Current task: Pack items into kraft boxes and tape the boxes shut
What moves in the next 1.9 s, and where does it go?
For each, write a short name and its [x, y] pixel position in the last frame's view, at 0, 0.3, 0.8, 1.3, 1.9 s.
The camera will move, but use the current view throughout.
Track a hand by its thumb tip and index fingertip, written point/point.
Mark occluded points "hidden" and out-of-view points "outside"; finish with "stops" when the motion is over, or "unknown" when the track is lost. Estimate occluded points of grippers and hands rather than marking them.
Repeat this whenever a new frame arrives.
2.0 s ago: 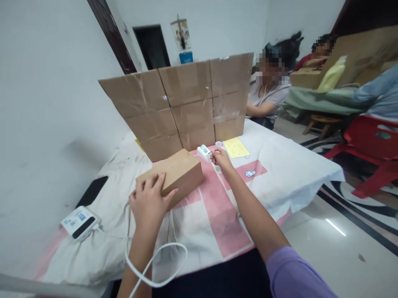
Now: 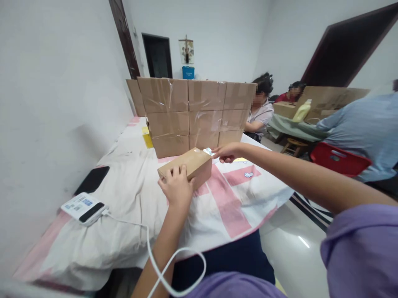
piece of clear tape: [210, 154] [199, 152] [203, 155] [204, 156] [215, 165]
right hand: [212, 159]/[210, 157] [209, 157]/[197, 151] [211, 159]/[201, 155] [211, 159]/[204, 158] [222, 176]/[216, 174]

